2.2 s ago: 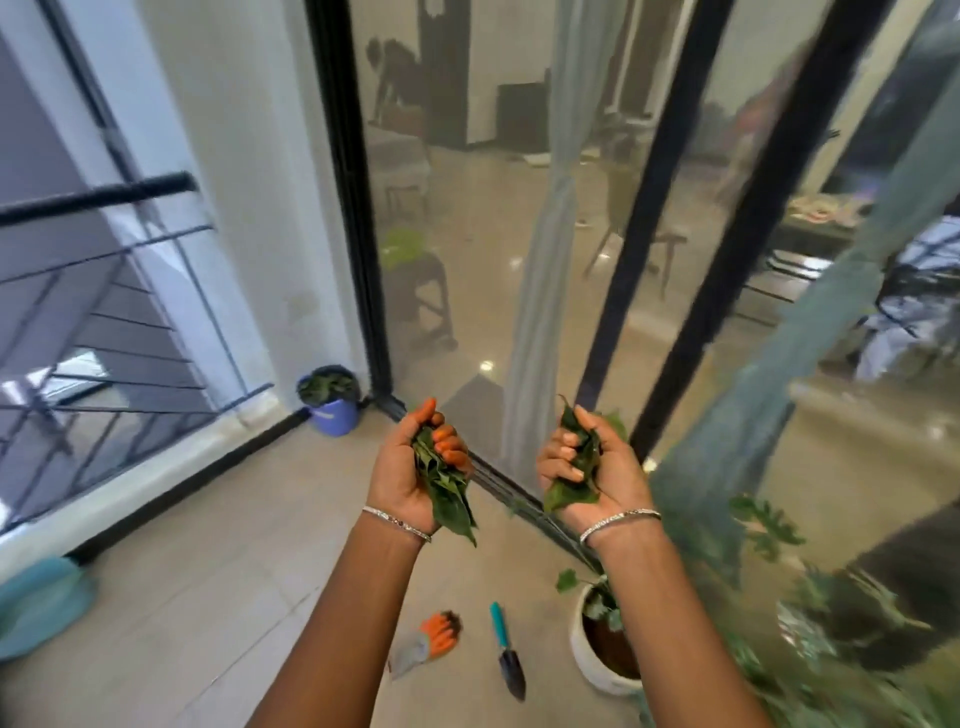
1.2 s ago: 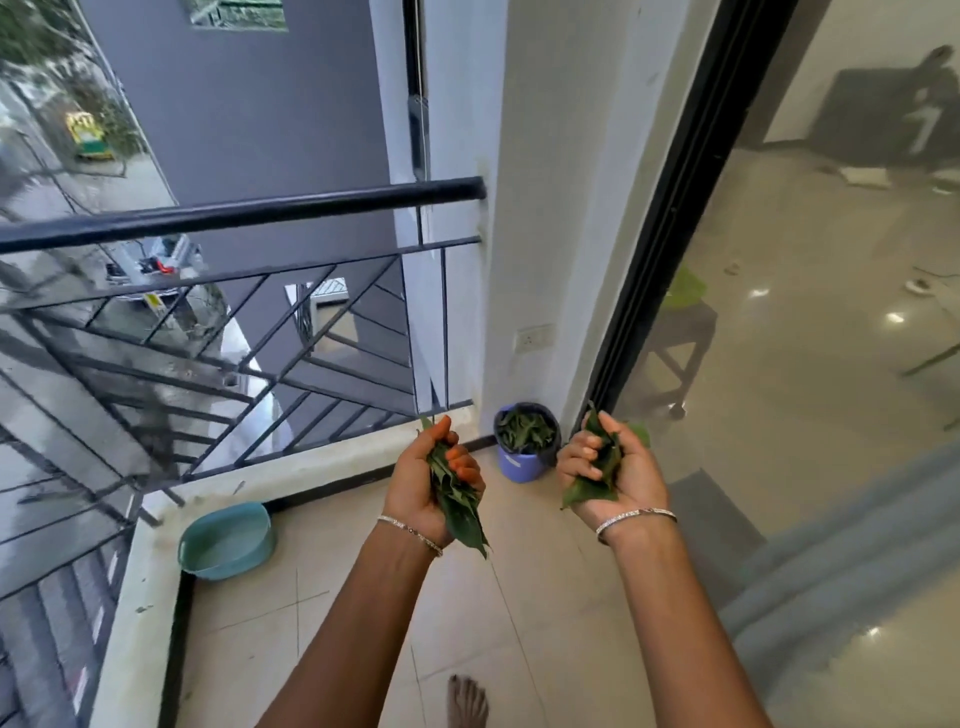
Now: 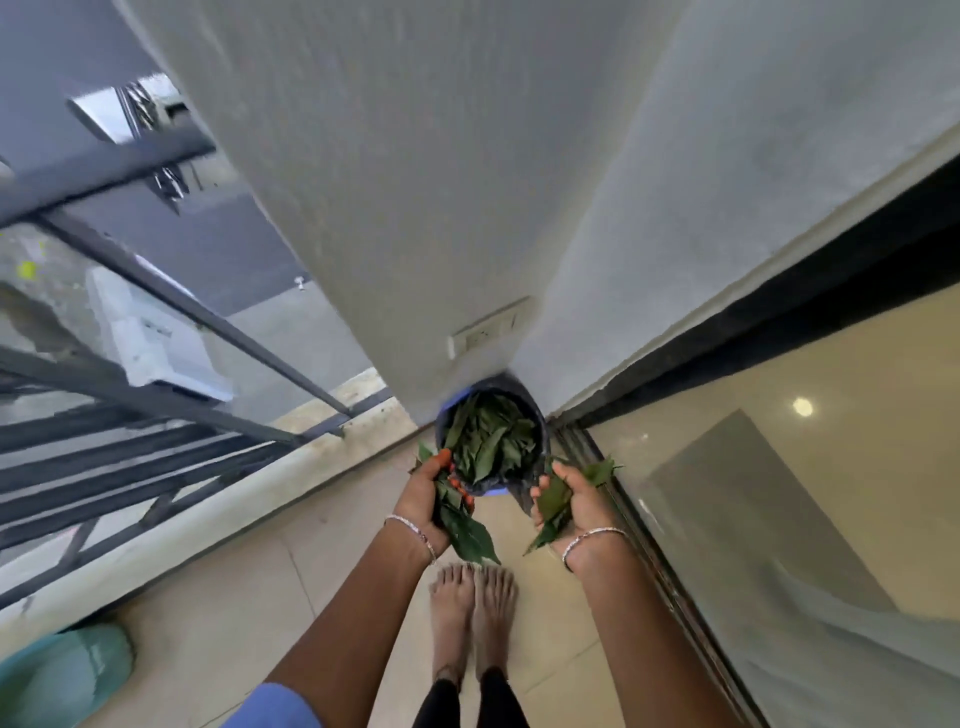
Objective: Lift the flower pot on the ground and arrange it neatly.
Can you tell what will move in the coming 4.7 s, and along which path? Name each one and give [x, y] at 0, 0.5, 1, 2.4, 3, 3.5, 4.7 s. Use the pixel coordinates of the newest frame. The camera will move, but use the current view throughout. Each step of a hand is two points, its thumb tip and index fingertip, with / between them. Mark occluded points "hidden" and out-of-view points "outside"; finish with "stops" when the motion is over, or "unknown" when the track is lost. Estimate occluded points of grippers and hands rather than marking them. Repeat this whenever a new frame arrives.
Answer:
bunch of green leaves: [453, 510] [474, 439] [472, 438] hidden hidden hidden hidden
bunch of green leaves: [559, 498] [516, 442] [508, 437] hidden hidden hidden hidden
left hand: [452, 456]/[455, 472] [464, 406]/[480, 420] [436, 448]/[455, 449] unknown
right hand: [549, 466]/[549, 477] [506, 414]/[515, 430] [538, 456]/[526, 440] outside unknown

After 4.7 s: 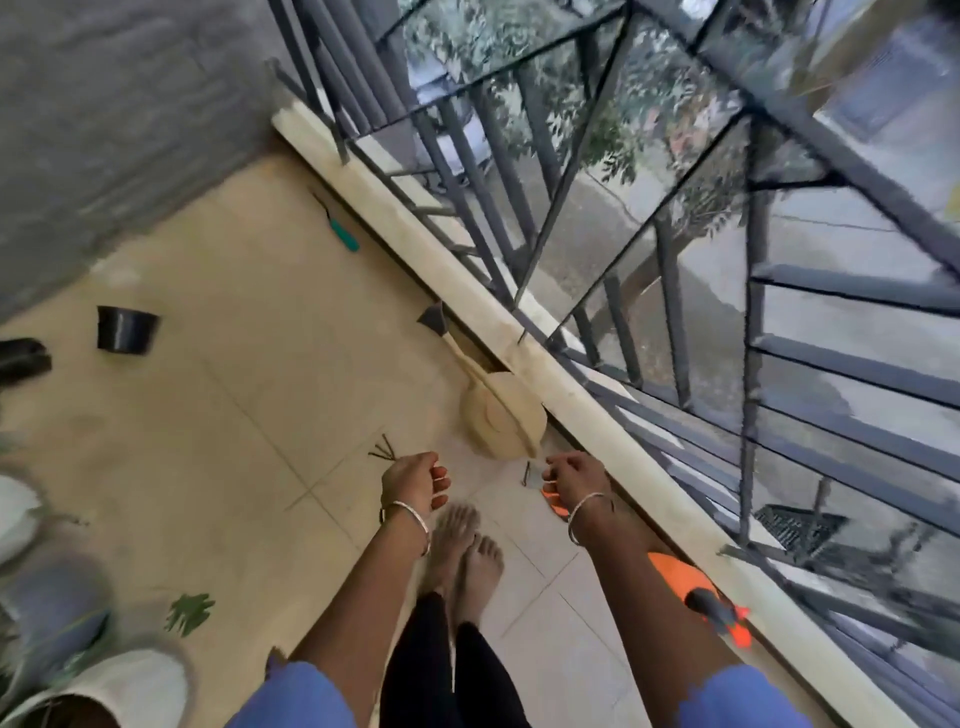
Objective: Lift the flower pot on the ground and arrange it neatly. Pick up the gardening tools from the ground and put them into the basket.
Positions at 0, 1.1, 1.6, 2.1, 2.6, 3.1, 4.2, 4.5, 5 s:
beige watering can: [501, 413] [494, 507] [527, 614] outside outside outside outside outside outside
left hand: [432, 460]/[437, 462] [442, 452]/[446, 455] [497, 556]/[499, 564] outside outside outside outside outside outside
right hand: [561, 469]/[551, 476] [497, 490]/[505, 500] [558, 605]/[558, 618] outside outside outside outside outside outside

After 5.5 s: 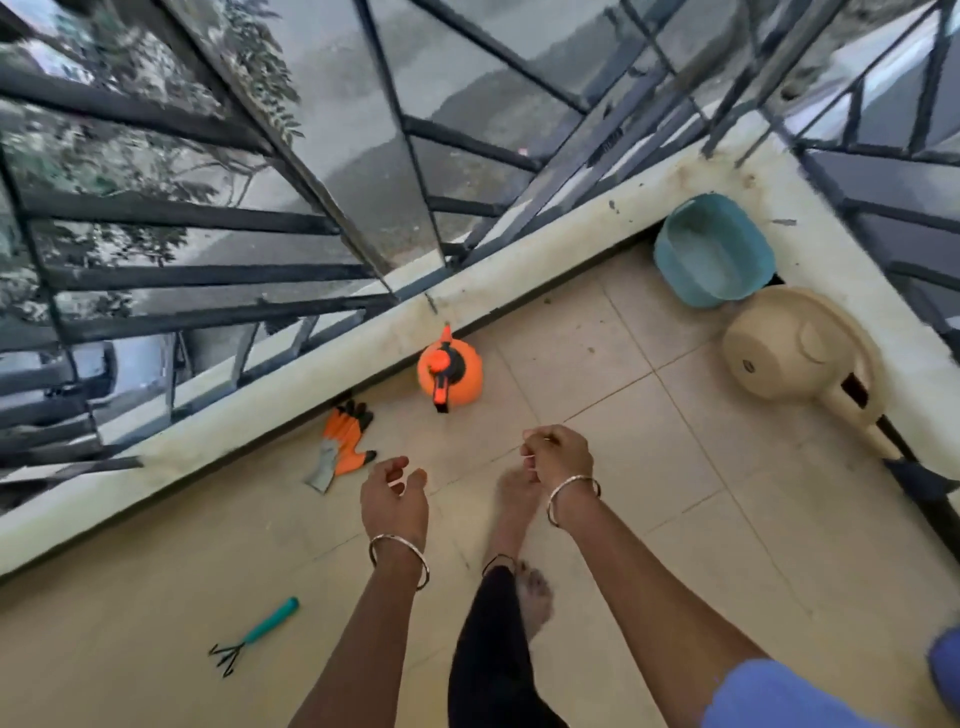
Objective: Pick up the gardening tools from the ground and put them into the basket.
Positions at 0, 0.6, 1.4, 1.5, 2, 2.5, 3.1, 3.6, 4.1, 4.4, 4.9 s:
orange spray bottle: [449, 372] [449, 368] [568, 489] [607, 491] [796, 564] [908, 549] [903, 508] [889, 497] stops
left hand: [418, 473]/[407, 462] [354, 482]/[343, 473] [472, 484]/[466, 465] [520, 479]/[515, 459] [742, 492]/[739, 468] [890, 488]/[893, 468] [889, 470]/[890, 452] [863, 475]/[860, 451] [699, 559]/[680, 531] outside outside
right hand: [529, 442]/[522, 443] [425, 391]/[432, 399] [590, 491]/[600, 514] [639, 502]/[649, 527] [878, 586]/[861, 616] outside outside [955, 567]/outside [823, 551]/[821, 534] [699, 657]/[686, 641] outside

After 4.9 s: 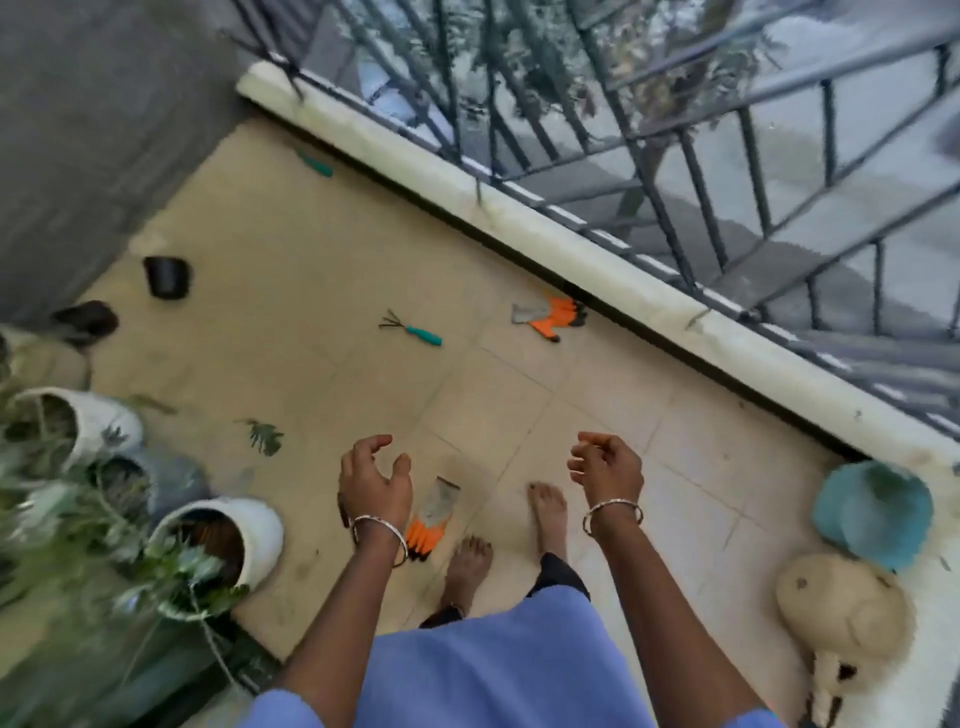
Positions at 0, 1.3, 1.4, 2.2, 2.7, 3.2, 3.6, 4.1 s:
teal-handled hand rake: [413, 330] [413, 330] [413, 330] [400, 332] [368, 433] [395, 482] [377, 513] [372, 527]
teal-handled trowel: [352, 530] [352, 530] [352, 530] [352, 530] [352, 530] [352, 530] [354, 538] [363, 514]
left hand: [404, 459]/[391, 440] [338, 376]/[324, 370] [345, 370]/[334, 366] [372, 373]/[370, 374] [357, 431]/[368, 424] [377, 492]/[376, 486] [364, 524]/[362, 519] [360, 540]/[356, 536]
right hand: [590, 454]/[580, 442] [426, 326]/[420, 329] [432, 330]/[429, 331] [409, 346]/[416, 341] [364, 421]/[382, 420] [359, 466]/[350, 467] [351, 537]/[336, 554] [373, 524]/[365, 533]

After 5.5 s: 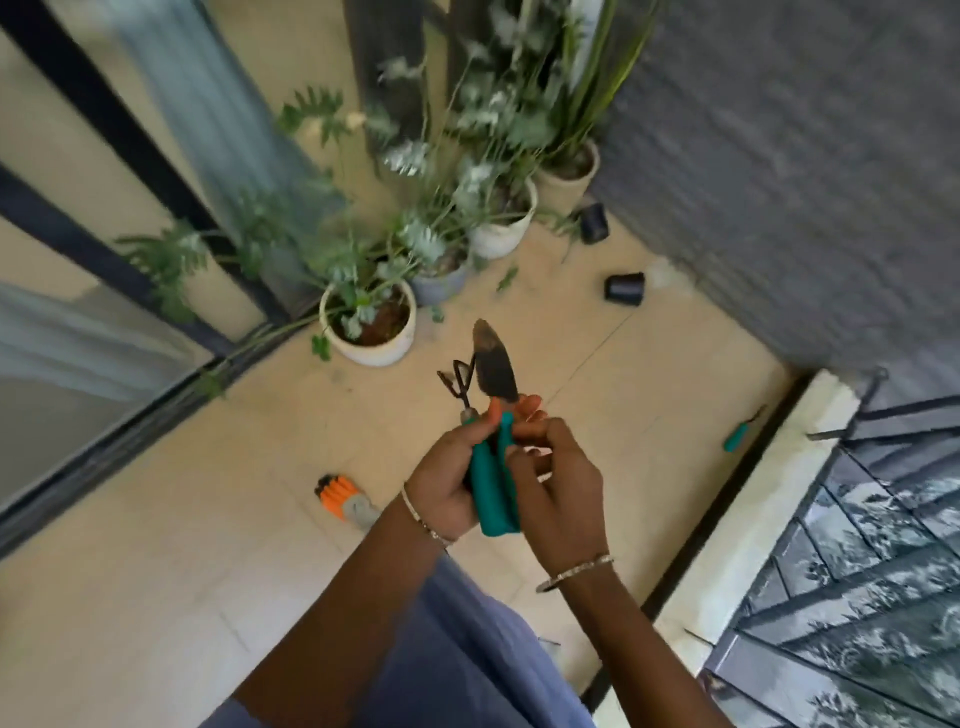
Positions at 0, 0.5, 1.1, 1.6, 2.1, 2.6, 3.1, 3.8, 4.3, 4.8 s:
teal-handled hand rake: [474, 438] [539, 241] [748, 210] [842, 204] [887, 237] [797, 311] [729, 351] [787, 319] outside outside
teal-handled trowel: [502, 413] [559, 239] [757, 221] [846, 214] [880, 251] [791, 320] [727, 358] [782, 328] outside outside
teal-handled weeder: [742, 429] [742, 429] [742, 429] [742, 429] [742, 429] [742, 429] [744, 428] [789, 373] outside outside
left hand: [503, 407]/[537, 407] [590, 209]/[597, 210] [798, 196]/[805, 211] [885, 193]/[892, 211] [911, 242]/[920, 246] [810, 320]/[813, 323] [744, 357]/[742, 363] [805, 329]/[797, 333] outside outside
right hand: [517, 444]/[513, 435] [721, 244]/[708, 236] [902, 302]/[890, 291] outside [937, 341]/[932, 338] [792, 409]/[787, 407] [735, 430]/[746, 442] [788, 368]/[774, 368] outside outside

